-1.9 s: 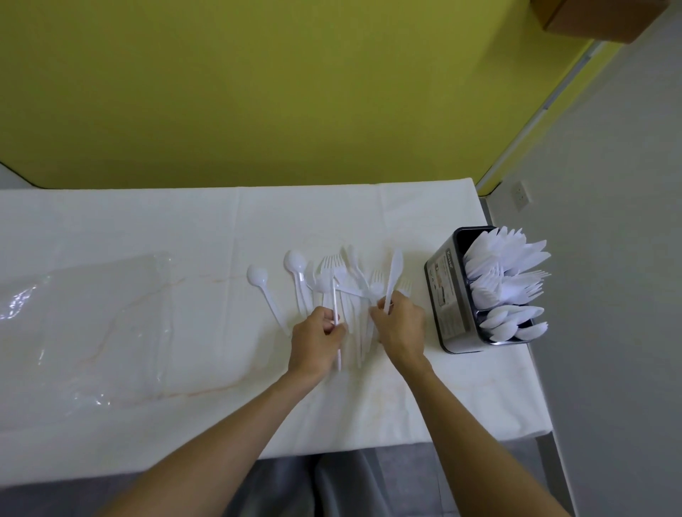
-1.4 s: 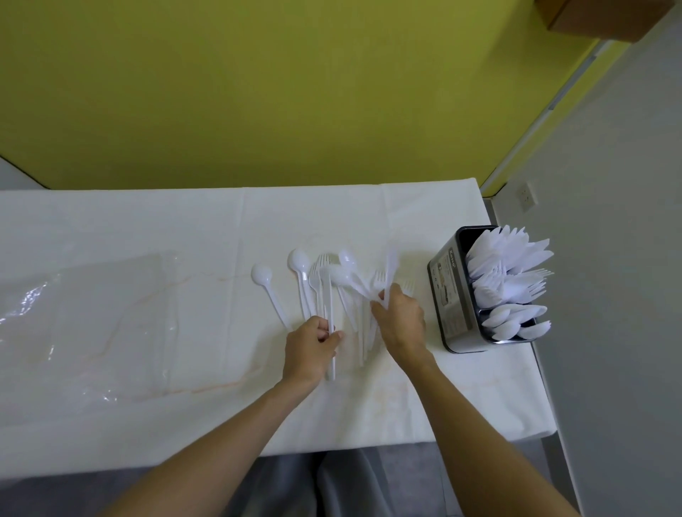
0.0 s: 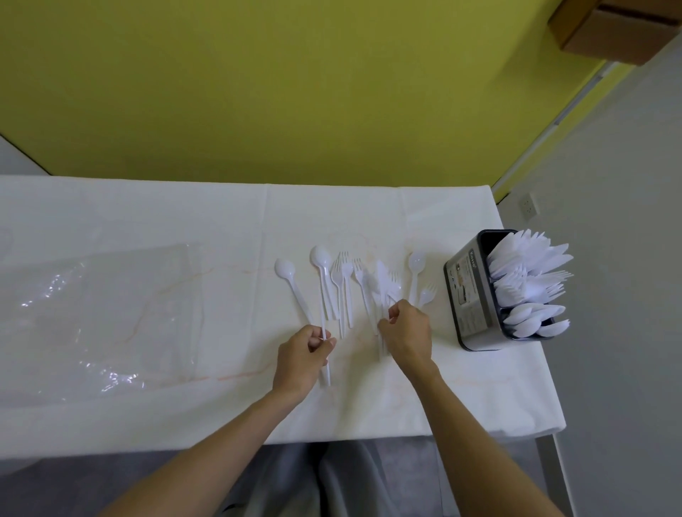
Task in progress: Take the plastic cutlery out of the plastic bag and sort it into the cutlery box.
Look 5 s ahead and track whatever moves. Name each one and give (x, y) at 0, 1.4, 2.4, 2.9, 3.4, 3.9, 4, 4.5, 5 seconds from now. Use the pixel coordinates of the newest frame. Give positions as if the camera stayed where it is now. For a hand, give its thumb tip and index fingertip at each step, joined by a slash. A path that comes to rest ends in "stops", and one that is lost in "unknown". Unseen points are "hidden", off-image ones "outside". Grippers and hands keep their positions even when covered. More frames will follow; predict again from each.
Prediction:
bunch of white plastic knives: (323, 333) (356, 332) (422, 227) (502, 225) (511, 243) hidden hidden hidden hidden
bunch of white plastic knives: (384, 298) (386, 304) (633, 230) (579, 242) (543, 245) hidden hidden hidden hidden
bunch of white plastic forks: (343, 286) (343, 286) (343, 286) (343, 286) (343, 286) (343, 286) (343, 286) (343, 286) (332, 295)
bunch of white plastic forks: hidden hidden hidden hidden hidden (441, 302) (441, 302) (432, 302) (424, 302)
left hand: (330, 338)/(329, 340) (354, 339)/(346, 348) (437, 232)/(433, 245) (511, 239)/(505, 251) (502, 259)/(494, 264) (448, 264)/(446, 255) (437, 264)/(439, 257) (359, 334)/(364, 307) (339, 318)/(345, 311)
right hand: (387, 322)/(390, 321) (384, 315)/(397, 317) (600, 229)/(595, 234) (557, 254)/(566, 252) (568, 244)/(553, 223) (505, 262)/(501, 223) (501, 262)/(493, 235) (404, 318)/(409, 296) (422, 303)/(428, 302)

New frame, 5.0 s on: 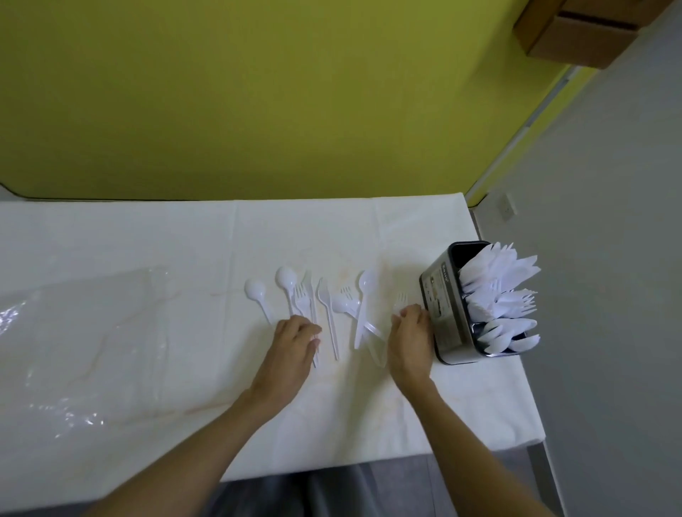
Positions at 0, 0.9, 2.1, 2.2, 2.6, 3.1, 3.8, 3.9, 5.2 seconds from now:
bunch of white plastic forks: (306, 314) (306, 308) (322, 311) (328, 310) (301, 323) (251, 322) (307, 307) (335, 292) (484, 303)
bunch of white plastic forks: (399, 318) (389, 328) (389, 334) (397, 336) (383, 336) (306, 319) (381, 311) (424, 306) (530, 271)
left hand: (312, 339)/(318, 331) (318, 327)/(306, 333) (336, 322)/(321, 335) (330, 328)/(322, 340) (306, 334)/(298, 340) (258, 342)/(259, 345) (311, 319)/(307, 314) (342, 312)/(334, 311) (482, 317)/(484, 298)
right hand: (398, 319)/(404, 317) (381, 342)/(382, 344) (387, 342)/(392, 351) (394, 339)/(399, 344) (380, 348)/(390, 352) (300, 327)/(311, 327) (359, 323)/(364, 329) (408, 317)/(407, 327) (508, 290)/(519, 298)

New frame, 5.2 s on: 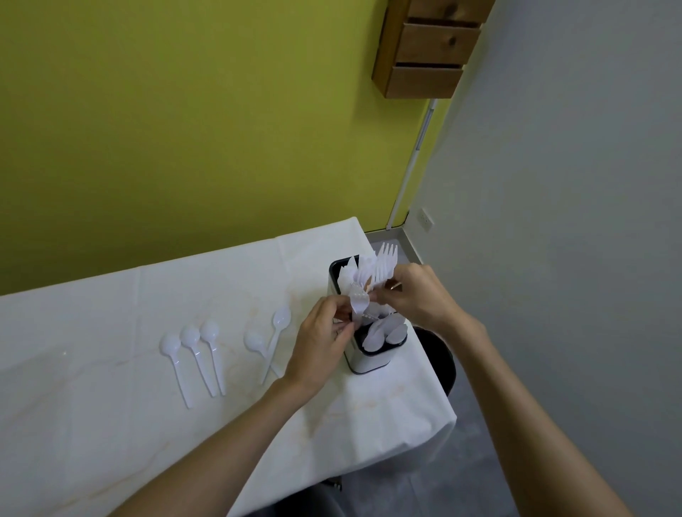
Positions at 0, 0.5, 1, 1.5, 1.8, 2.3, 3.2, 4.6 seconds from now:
bunch of white plastic forks: (382, 272) (378, 287) (382, 288) hidden hidden hidden hidden hidden
bunch of white plastic spoons: (199, 360) (199, 360) (199, 360) (199, 360) (199, 360) (199, 360) (206, 347) (323, 308)
bunch of white plastic spoons: (267, 352) (267, 352) (267, 352) (267, 352) (267, 352) (267, 352) (263, 346) (426, 314)
left hand: (355, 321)/(352, 304) (359, 317)/(356, 311) (357, 315)/(360, 309) (363, 319)/(353, 319) (352, 320)/(349, 320) (311, 330)/(311, 327) (217, 346)/(195, 353) (340, 313)/(340, 320)
right hand: (369, 292)/(383, 296) (374, 307)/(382, 296) (380, 291)/(366, 255) (368, 292)/(358, 270) (355, 311)/(347, 283) (340, 299)/(331, 279) (278, 352)/(282, 351) (413, 320)/(416, 316)

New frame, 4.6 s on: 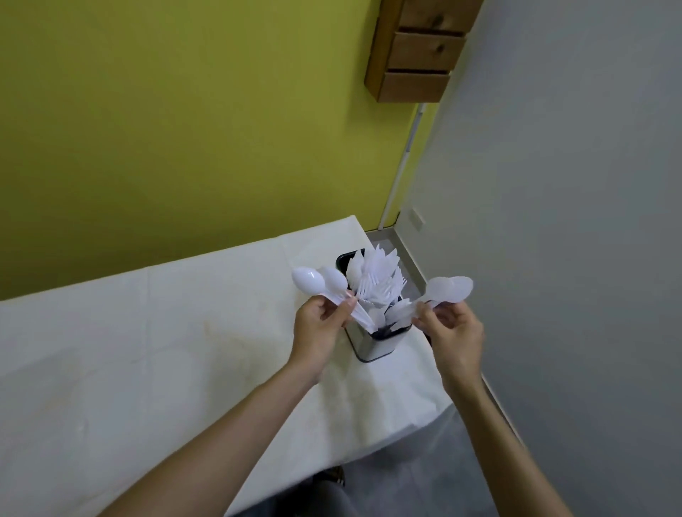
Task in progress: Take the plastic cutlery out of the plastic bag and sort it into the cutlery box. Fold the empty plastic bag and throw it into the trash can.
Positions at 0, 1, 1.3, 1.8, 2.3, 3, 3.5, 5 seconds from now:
metal cutlery box: (371, 309) (371, 309) (371, 305) (295, 269) (213, 263) (213, 269) stops
clear plastic bag: (41, 426) (41, 426) (41, 426) (41, 426) (41, 426) outside (177, 412) (233, 354)
bunch of white plastic spoons: (336, 296) (383, 319) hidden hidden hidden hidden hidden hidden
bunch of white plastic spoons: (432, 297) (404, 314) hidden hidden hidden hidden hidden hidden
left hand: (352, 300)/(352, 308) (344, 334)/(353, 318) (333, 268)/(339, 256) (246, 247)/(247, 253) (163, 271)/(157, 273) (92, 406)/(62, 419) (251, 395)/(251, 364) (204, 368)/(214, 344)
right hand: (420, 304)/(423, 301) (389, 337)/(419, 296) (356, 340)/(403, 311) (320, 291)/(332, 249) (255, 266)/(248, 227) (261, 344)/(246, 333) (309, 373)/(304, 380) (259, 368)/(264, 353)

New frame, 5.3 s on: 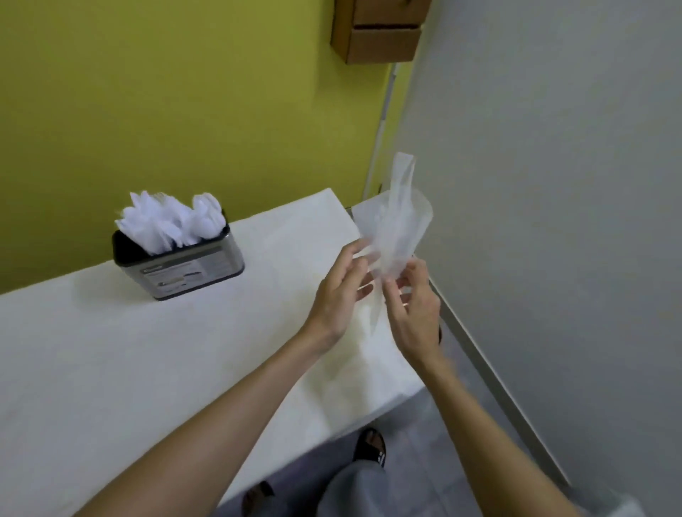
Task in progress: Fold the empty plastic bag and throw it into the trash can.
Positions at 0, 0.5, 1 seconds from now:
clear plastic bag: (392, 229) (457, 281) (425, 316)
left hand: (366, 258)/(376, 242) (440, 272)/(447, 285) (399, 310)/(395, 325)
right hand: (386, 275)/(393, 268) (460, 302)/(459, 300) (432, 342)/(438, 332)

